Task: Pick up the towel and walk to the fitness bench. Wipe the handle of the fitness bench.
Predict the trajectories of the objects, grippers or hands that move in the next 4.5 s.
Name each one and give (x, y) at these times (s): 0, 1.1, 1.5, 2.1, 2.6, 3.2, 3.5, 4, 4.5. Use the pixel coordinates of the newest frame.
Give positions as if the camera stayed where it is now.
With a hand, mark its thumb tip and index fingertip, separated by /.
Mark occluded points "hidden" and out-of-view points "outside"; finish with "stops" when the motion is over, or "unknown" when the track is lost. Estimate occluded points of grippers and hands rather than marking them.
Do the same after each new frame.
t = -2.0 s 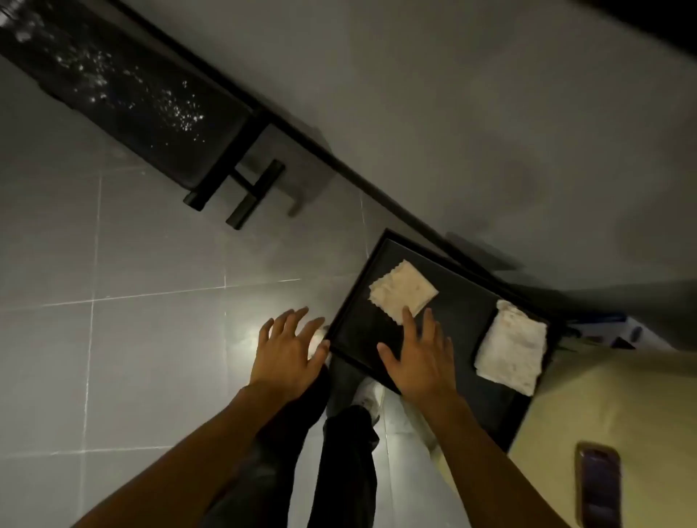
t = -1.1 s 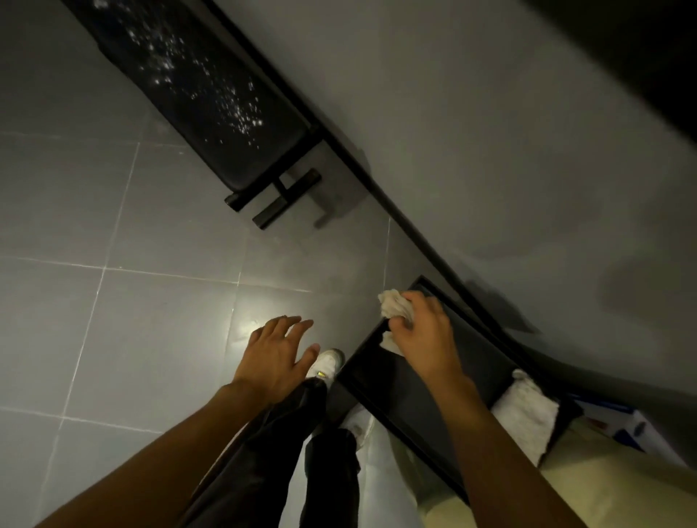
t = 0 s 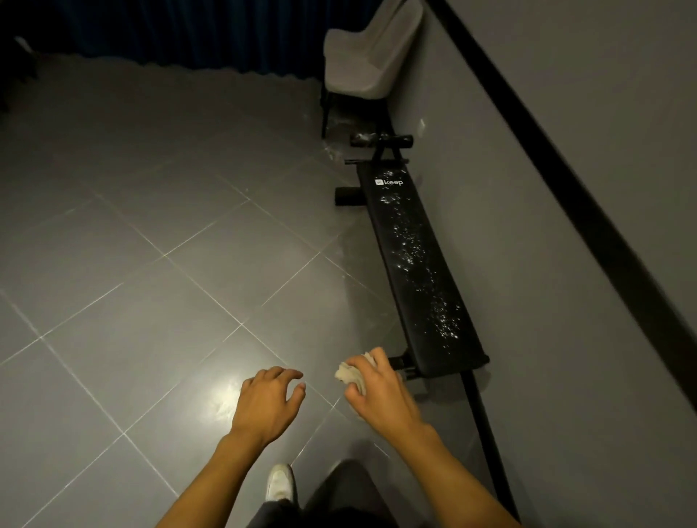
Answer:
small beige towel: (351, 375) (350, 125) (358, 101) (373, 116) (375, 132) (361, 140) (367, 139) (360, 136) (366, 137)
left hand: (303, 381)/(301, 374) (327, 131)/(325, 140) (338, 109)/(336, 114) (356, 124)/(363, 121) (357, 147)/(371, 133) stops
right hand: (349, 381)/(348, 362) (347, 136)/(349, 129) (354, 111)/(358, 107) (370, 123)/(374, 123) (372, 136)/(380, 134) (360, 142)/(363, 141) (366, 139)/(370, 136) (358, 137)/(361, 134) (363, 134)/(366, 133)

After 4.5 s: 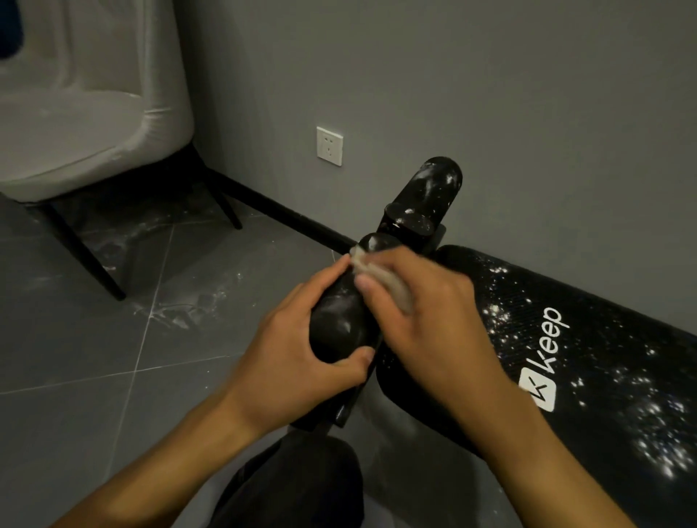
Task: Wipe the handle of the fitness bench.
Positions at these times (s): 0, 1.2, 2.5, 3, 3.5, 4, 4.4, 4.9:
small beige towel: (383, 279) (369, 310) (387, 319) (362, 317) (402, 305) (374, 338) (381, 299) (364, 316)
left hand: (374, 361)/(352, 258) (374, 368)/(348, 265) (370, 369)/(338, 269) (371, 367)/(336, 270) (371, 367)/(336, 269) (372, 372)/(336, 272) (366, 357)/(351, 281) (367, 370)/(337, 281)
right hand: (359, 280)/(358, 263) (348, 315)/(343, 300) (376, 307)/(410, 284) (374, 315)/(379, 297) (406, 294)/(407, 277) (376, 335)/(376, 308) (366, 301)/(359, 260) (351, 317)/(346, 301)

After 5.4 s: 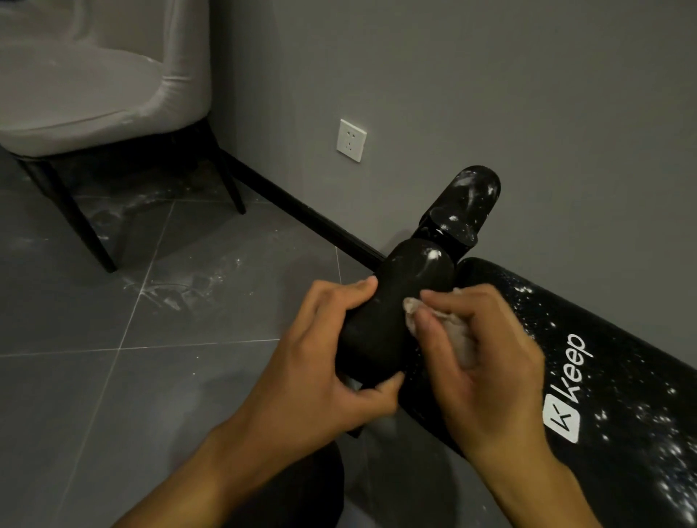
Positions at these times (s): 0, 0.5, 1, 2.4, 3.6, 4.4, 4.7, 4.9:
small beige towel: (441, 326) (438, 324) (461, 269) (464, 281) (453, 319) (420, 324) (440, 309) (384, 367)
left hand: (404, 382)/(381, 281) (402, 379)/(380, 279) (402, 377)/(384, 279) (400, 379)/(382, 282) (406, 376)/(370, 280) (402, 376)/(366, 279) (407, 375)/(368, 279) (397, 377)/(363, 276)
right hand: (418, 317)/(420, 299) (416, 308)/(415, 289) (446, 246)/(443, 237) (444, 261)/(441, 252) (436, 290)/(428, 268) (391, 314)/(384, 289) (409, 304)/(416, 277) (358, 358)/(352, 340)

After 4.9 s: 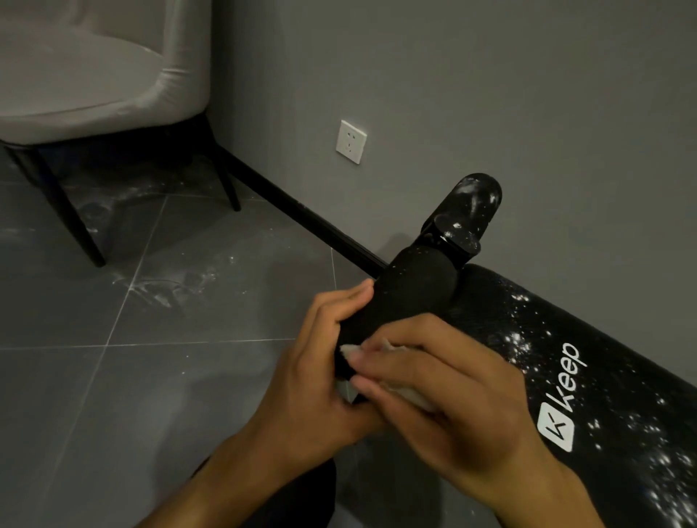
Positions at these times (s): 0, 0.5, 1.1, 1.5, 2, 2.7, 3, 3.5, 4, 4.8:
small beige towel: (390, 376) (431, 332) (455, 304) (446, 341) (421, 329) (454, 324) (433, 336) (414, 344) (422, 340) (499, 296)
black foam roller handle: (396, 310) (385, 320) (389, 324) (390, 323) (386, 324) (389, 321) (385, 321) (385, 319) (386, 321) (391, 322)
left hand: (399, 385)/(367, 282) (413, 407)/(386, 283) (396, 402)/(389, 284) (393, 400)/(385, 284) (397, 405)/(383, 281) (401, 401)/(369, 270) (406, 406)/(361, 282) (389, 393)/(366, 290) (379, 389)/(373, 290) (379, 392)/(371, 291)
right hand: (364, 366)/(358, 347) (399, 314)/(391, 289) (429, 284)/(435, 269) (415, 323)/(417, 309) (396, 316)/(388, 308) (425, 299)/(431, 283) (402, 315)/(404, 311) (378, 334)/(374, 329) (382, 325)/(374, 316) (463, 288)/(508, 251)

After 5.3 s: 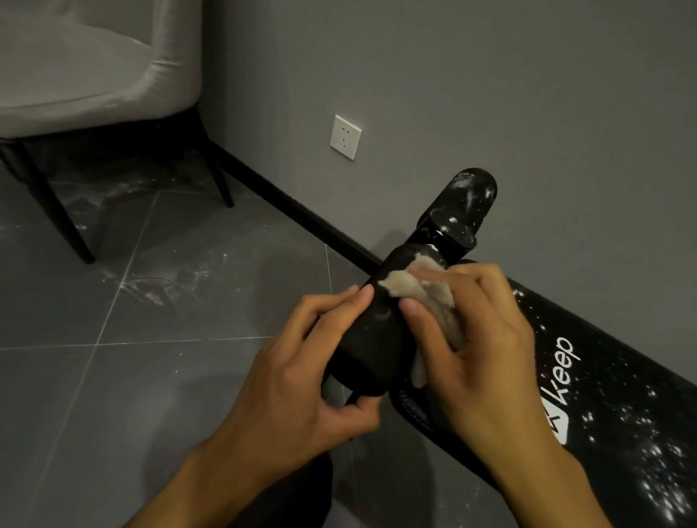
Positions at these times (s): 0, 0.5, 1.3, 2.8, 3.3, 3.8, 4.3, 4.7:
small beige towel: (426, 300) (443, 261) (405, 290) (353, 364) (419, 315) (438, 316) (515, 206) (461, 213)
black foam roller handle: (383, 318) (385, 318) (376, 324) (390, 295) (374, 321) (373, 316) (414, 294) (417, 282)
left hand: (377, 390)/(369, 287) (378, 388)/(368, 284) (374, 383)/(370, 288) (381, 394)/(369, 297) (383, 388)/(351, 289) (392, 399)/(361, 289) (472, 326)/(454, 247) (458, 302)/(450, 235)
right hand: (409, 303)/(411, 270) (438, 258)/(436, 245) (391, 292)/(378, 278) (336, 364)/(324, 341) (395, 318)/(406, 291) (425, 311)/(434, 288) (509, 194)/(497, 186) (454, 232)/(442, 208)

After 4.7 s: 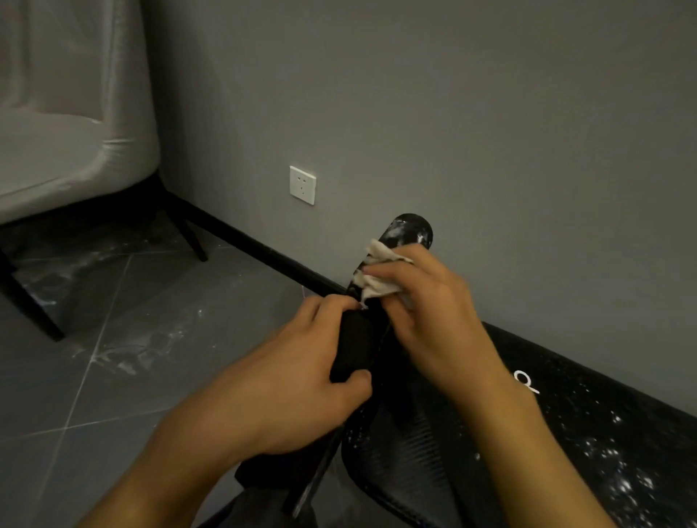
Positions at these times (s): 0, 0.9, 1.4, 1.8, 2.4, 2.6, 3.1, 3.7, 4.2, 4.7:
small beige towel: (380, 272) (374, 312) (381, 315) (363, 308) (360, 308) (375, 313) (422, 312) (424, 240) (417, 235) (431, 234)
black foam roller handle: (351, 343) (345, 343) (350, 346) (346, 349) (351, 348) (353, 346) (354, 345) (299, 435) stops
left hand: (378, 370)/(369, 297) (360, 367)/(356, 300) (361, 367)/(338, 283) (359, 369)/(362, 309) (359, 369)/(360, 299) (359, 367)/(352, 290) (365, 360)/(355, 279) (418, 330)/(396, 240) (418, 318)/(393, 248) (418, 318)/(392, 249)
right hand: (377, 291)/(362, 269) (383, 333)/(366, 292) (399, 332)/(371, 291) (360, 323)/(355, 286) (372, 320)/(359, 293) (379, 316)/(372, 290) (431, 301)/(428, 284) (419, 234)/(417, 226) (419, 230)/(411, 222) (426, 226)/(421, 223)

